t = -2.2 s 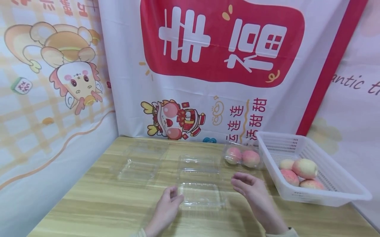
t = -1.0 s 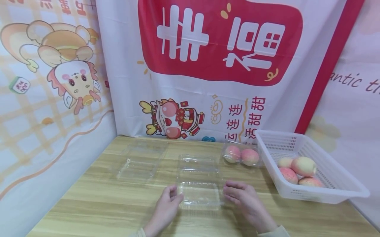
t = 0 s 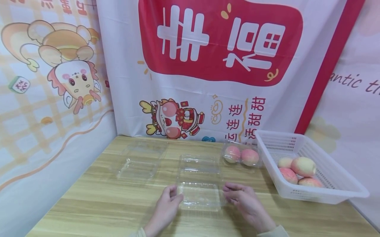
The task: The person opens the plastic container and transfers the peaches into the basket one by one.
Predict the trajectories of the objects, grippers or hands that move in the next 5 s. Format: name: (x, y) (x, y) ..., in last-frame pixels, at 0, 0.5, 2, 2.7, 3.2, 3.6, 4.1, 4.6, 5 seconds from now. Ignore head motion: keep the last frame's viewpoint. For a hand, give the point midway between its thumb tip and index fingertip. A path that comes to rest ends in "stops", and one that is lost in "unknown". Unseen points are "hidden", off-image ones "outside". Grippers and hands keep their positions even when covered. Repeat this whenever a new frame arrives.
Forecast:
clear plastic clamshell container: (200, 182) (200, 181) (185, 152) (184, 157) stops
left hand: (177, 188) (175, 187) (162, 152) (174, 151) (202, 150) (216, 156) stops
right hand: (222, 189) (223, 188) (203, 155) (210, 159) (241, 165) unknown

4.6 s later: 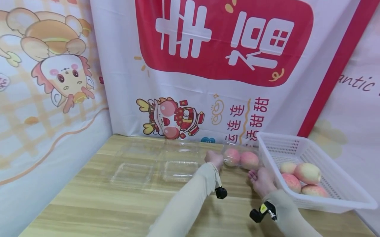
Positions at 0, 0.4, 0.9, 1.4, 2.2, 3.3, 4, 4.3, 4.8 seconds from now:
clear plastic clamshell container: (240, 157) (240, 159) (236, 155) (231, 155) (215, 182) (196, 197) (194, 199) stops
pink and cream peach: (232, 157) (231, 157) (226, 152) (221, 153) (203, 182) (184, 196) stops
pink and cream peach: (249, 160) (248, 161) (244, 156) (239, 154) (225, 181) (206, 196) (203, 198) stops
left hand: (219, 157) (217, 157) (215, 154) (210, 159) (187, 193) (169, 206) (166, 189) (173, 194) (173, 197)
right hand: (253, 168) (251, 171) (249, 167) (249, 164) (239, 195) (219, 213) (221, 184) (205, 195) (194, 199)

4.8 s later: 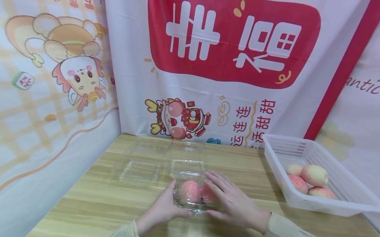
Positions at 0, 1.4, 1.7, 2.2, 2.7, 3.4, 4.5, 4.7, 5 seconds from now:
right hand: (202, 196) (202, 198) (201, 198) (201, 198) (202, 197) (204, 196) (208, 199) (209, 199) (206, 199)

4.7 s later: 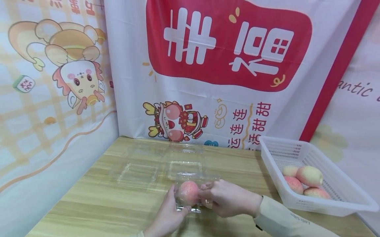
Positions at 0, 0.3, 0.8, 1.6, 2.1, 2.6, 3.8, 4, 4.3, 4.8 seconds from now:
clear plastic clamshell container: (200, 194) (199, 193) (200, 192) (200, 186) (201, 185) hidden (201, 185) stops
right hand: (207, 200) (204, 199) (201, 180) (207, 148) (211, 143) (214, 145) (189, 185) (187, 188) (185, 192) (185, 194)

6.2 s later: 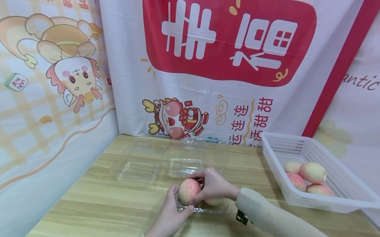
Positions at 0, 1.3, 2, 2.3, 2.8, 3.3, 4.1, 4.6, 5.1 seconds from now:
pink and cream peach: (189, 192) (189, 184) (205, 169) (220, 156) (259, 131) (284, 150) (293, 164) (288, 162) (288, 156)
right hand: (185, 190) (186, 181) (203, 166) (218, 153) (257, 127) (277, 147) (282, 162) (284, 159) (279, 149)

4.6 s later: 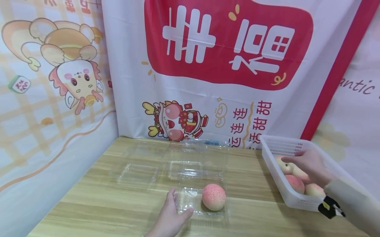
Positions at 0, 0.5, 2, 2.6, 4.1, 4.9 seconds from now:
pink and cream peach: (286, 164) (286, 158) (294, 157) stops
pink and cream peach: (214, 197) (214, 197) (214, 197) (210, 199) (203, 196) (203, 189)
right hand: (282, 161) (278, 151) (225, 170) (204, 196) (197, 197) (198, 188)

